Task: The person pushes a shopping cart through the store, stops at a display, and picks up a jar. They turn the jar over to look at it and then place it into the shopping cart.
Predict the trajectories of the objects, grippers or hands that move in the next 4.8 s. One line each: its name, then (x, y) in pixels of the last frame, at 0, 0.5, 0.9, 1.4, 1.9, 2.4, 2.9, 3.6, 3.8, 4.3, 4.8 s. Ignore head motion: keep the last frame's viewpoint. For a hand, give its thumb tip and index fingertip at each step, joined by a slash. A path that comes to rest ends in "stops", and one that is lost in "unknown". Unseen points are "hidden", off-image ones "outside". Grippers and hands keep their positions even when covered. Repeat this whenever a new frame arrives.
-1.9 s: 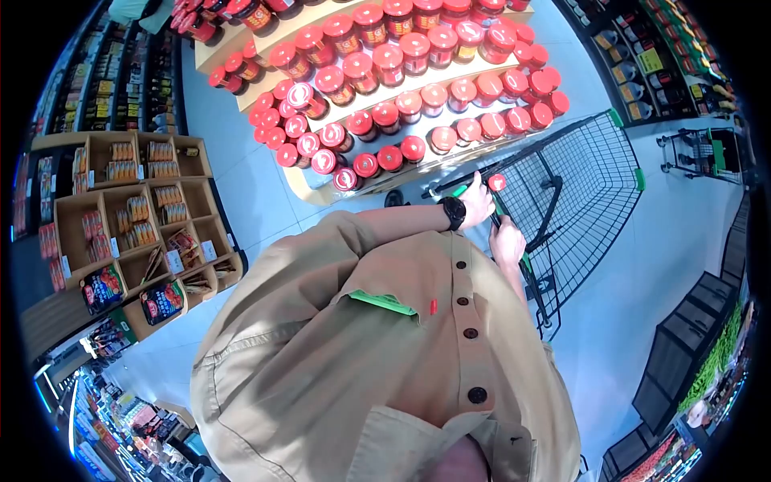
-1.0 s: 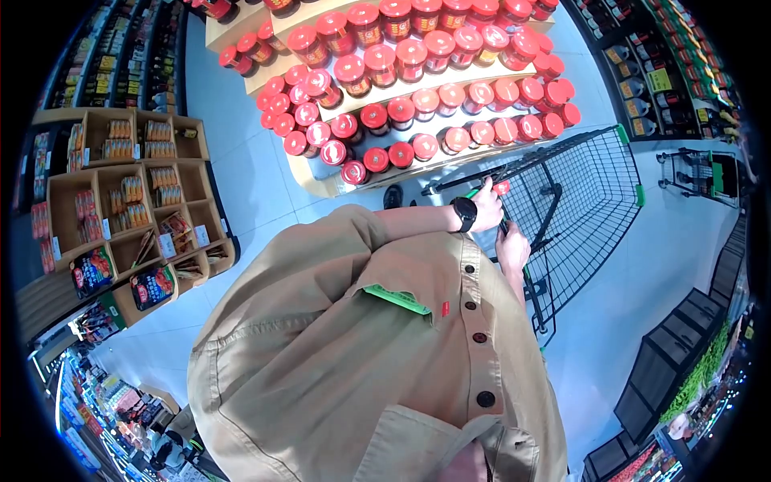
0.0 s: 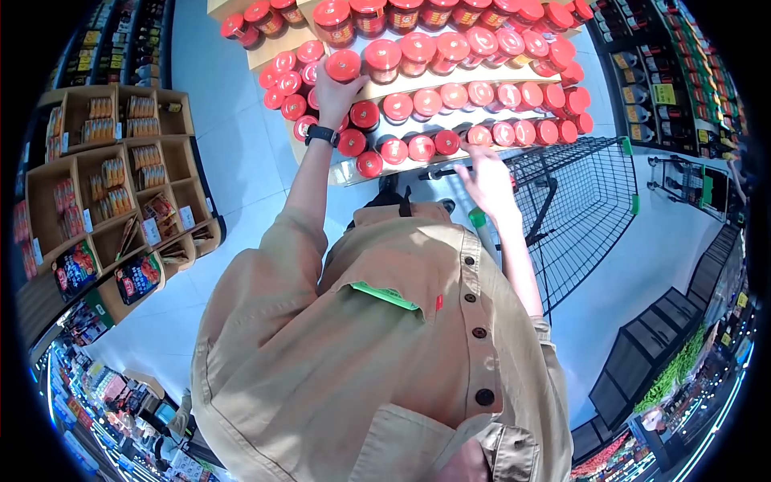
dark chili sauce jar with red lid: (343, 69) (333, 70) (411, 101) (518, 188) (545, 208) (548, 212) (544, 218) (552, 237) (571, 259) (570, 239) (537, 210)
left hand: (367, 78)/(332, 58) (359, 81)/(345, 67) (431, 127)/(425, 94) (519, 209)/(548, 169) (541, 223)/(573, 192) (546, 230)/(576, 199) (539, 235)/(570, 203) (547, 256)/(576, 227) (562, 276)/(588, 250) (565, 253)/(565, 234) (537, 222)/(535, 209)
right hand: (458, 168)/(467, 147) (395, 146)/(401, 111) (395, 152)/(423, 106) (488, 180)/(518, 154) (518, 195)/(545, 174) (521, 199)/(548, 180) (517, 204)/(543, 185) (532, 230)/(562, 215) (555, 256)/(580, 244) (558, 238)/(569, 233) (529, 212)/(537, 207)

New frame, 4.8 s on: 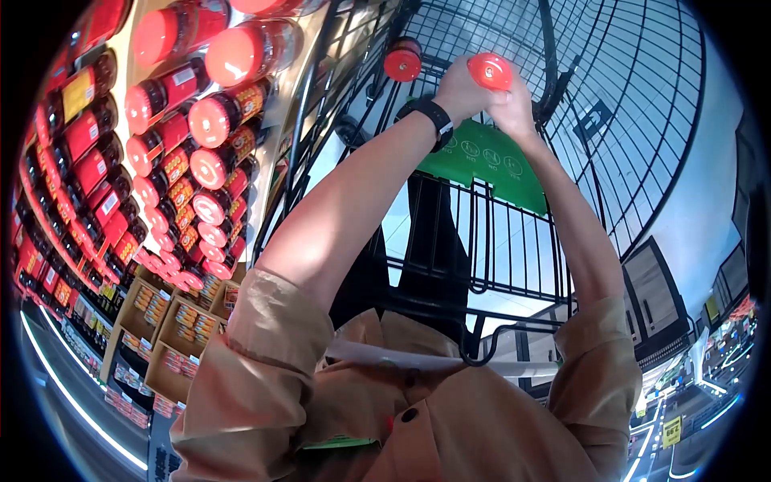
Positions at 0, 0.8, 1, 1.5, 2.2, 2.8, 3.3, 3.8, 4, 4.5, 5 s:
black wire shopping cart with green trim: (518, 127) (518, 127) (518, 127) (518, 127) (518, 127) (518, 127) (557, 80) (546, 105) (555, 95) (585, 92) (609, 75)
dark chili sauce jar with red lid: (490, 72) (453, 64) (451, 63) (443, 65) (446, 76) stops
left hand: (507, 98)/(491, 70) (469, 81)/(451, 63) (466, 82)/(447, 64) (459, 85)/(445, 79) (500, 123)/(478, 115) (357, 314)/(338, 267) (348, 302)/(343, 281) (333, 294)/(330, 281) (324, 296)/(326, 288) (336, 294)/(344, 281) (361, 277)/(369, 259)
right hand: (479, 87)/(489, 63) (446, 72)/(456, 50) (446, 73)/(454, 50) (443, 79)/(448, 54) (438, 99)/(454, 80) (481, 328)/(497, 290) (445, 338)/(465, 329) (450, 331)/(473, 331) (484, 304)/(511, 295) (514, 292)/(522, 288) (538, 284)/(549, 281)

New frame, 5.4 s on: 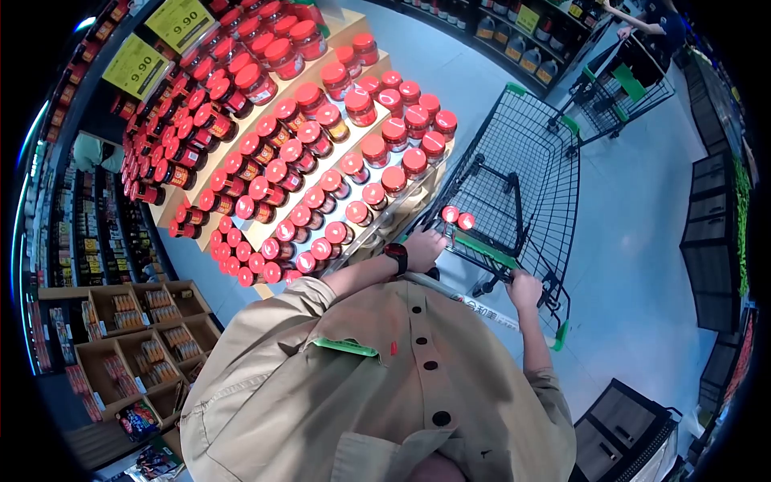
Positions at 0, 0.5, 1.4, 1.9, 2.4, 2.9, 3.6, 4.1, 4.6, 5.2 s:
black wire shopping cart with green trim: (512, 195) (512, 184) (514, 173) (514, 174) (515, 179) (515, 179) (513, 177) (516, 176) (518, 168) (519, 163)
left hand: (433, 262)/(442, 245) (445, 254)/(453, 235) (458, 249)/(463, 229) (456, 247)/(461, 231) (451, 250)/(457, 238) (454, 248)/(459, 236) (453, 248)/(460, 233) (455, 241)/(462, 226) (466, 234)/(471, 218) (493, 233)/(493, 211)
right hand: (511, 282)/(514, 278) (524, 268)/(526, 263) (533, 255)/(537, 251) (529, 255)/(534, 251) (526, 260)/(531, 255) (524, 256)/(531, 252) (520, 253)/(528, 251) (520, 248)/(530, 248) (535, 241)/(539, 239) (550, 224)/(555, 223)

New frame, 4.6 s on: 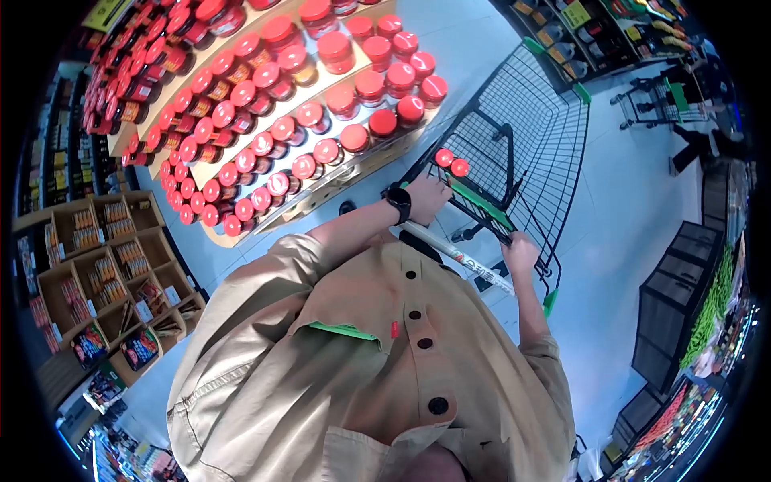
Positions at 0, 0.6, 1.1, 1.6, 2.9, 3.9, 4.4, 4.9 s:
black wire shopping cart with green trim: (516, 147) (530, 145) (521, 133) (505, 115) (509, 104) (539, 97) (521, 108) (510, 113)
left hand: (429, 213)/(440, 197) (461, 219)/(468, 195) (469, 214)/(469, 191) (471, 198)/(474, 182) (473, 176)/(480, 164) (499, 137)/(499, 130) (507, 161)/(505, 162) (506, 182)/(504, 180)
right hand: (506, 241)/(511, 241) (529, 227)/(535, 228) (536, 209)/(542, 207) (546, 195)/(546, 193) (550, 187)/(548, 187) (561, 159)/(556, 160) (565, 182)/(563, 179) (561, 190)/(563, 188)

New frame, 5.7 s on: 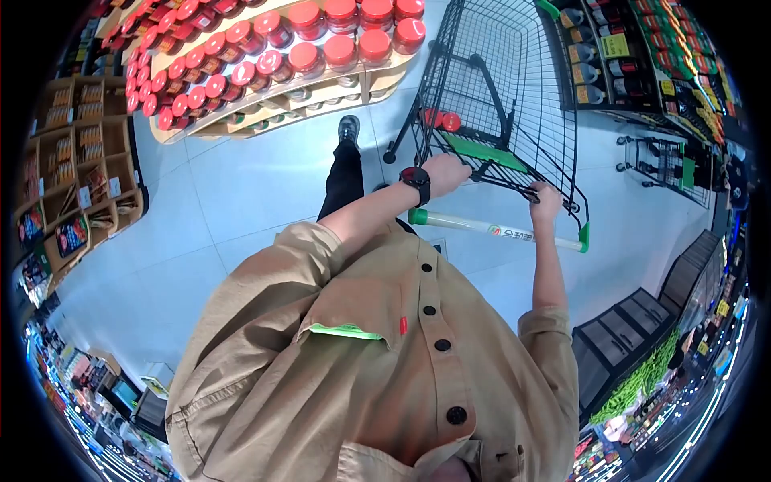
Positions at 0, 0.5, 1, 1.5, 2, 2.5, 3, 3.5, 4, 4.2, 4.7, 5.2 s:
black wire shopping cart with green trim: (496, 102) (499, 91) (503, 60) (502, 35) (507, 13) outside outside outside outside stops
left hand: (459, 179)/(457, 176) (463, 179)/(459, 176) (479, 127)/(472, 125) (488, 84)/(484, 85) (511, 58)/(502, 58) (503, 41)/(496, 40) (491, 31)/(486, 33) (483, 20)/(482, 22) (485, 18)/(480, 19) (483, 17)/(481, 19) (480, 13)/(479, 14) (492, 4)/(485, 6)
right hand: (533, 189)/(532, 188) (537, 185)/(535, 184) (545, 144)/(544, 144) (553, 104)/(553, 105) (568, 74)/(565, 72) (559, 50)/(556, 49) (549, 34)/(546, 35) (542, 31)/(542, 31) (543, 25)/(541, 27) (542, 25)/(541, 27) (545, 21)/(543, 22) (548, 13)/(544, 12)

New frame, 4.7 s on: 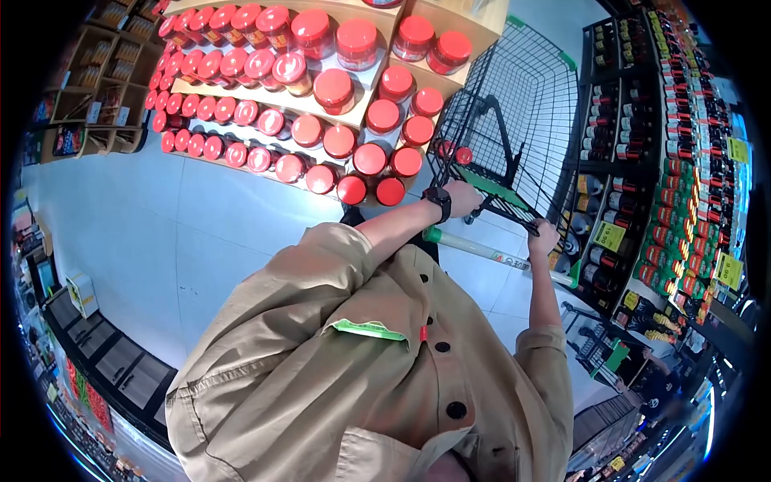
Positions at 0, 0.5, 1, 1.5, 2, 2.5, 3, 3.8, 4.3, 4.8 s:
black wire shopping cart with green trim: (511, 130) (515, 129) (524, 126) (526, 125) (519, 122) (521, 117) (531, 116) stops
wide red-lidded jar with red and green label: (448, 53) (448, 53) (448, 53) (448, 53) (448, 53) (448, 53) (448, 53) (447, 61) (475, 80) (490, 120)
left hand: (469, 205)/(468, 203) (489, 198)/(482, 194) (493, 188)/(486, 184) (495, 198)/(493, 190) (493, 199)/(488, 193) (492, 193)/(489, 185) (465, 139)/(459, 129) (463, 74)/(435, 49) (488, 87)/(463, 70) (465, 97)/(469, 91)
right hand: (536, 225)/(534, 224) (546, 217)/(544, 214) (548, 208)/(545, 207) (544, 209)/(545, 207) (542, 210)/(547, 208) (547, 209)/(546, 207) (523, 141)/(525, 118) (446, 75)/(458, 55) (467, 101)/(490, 82) (473, 171)/(512, 101)

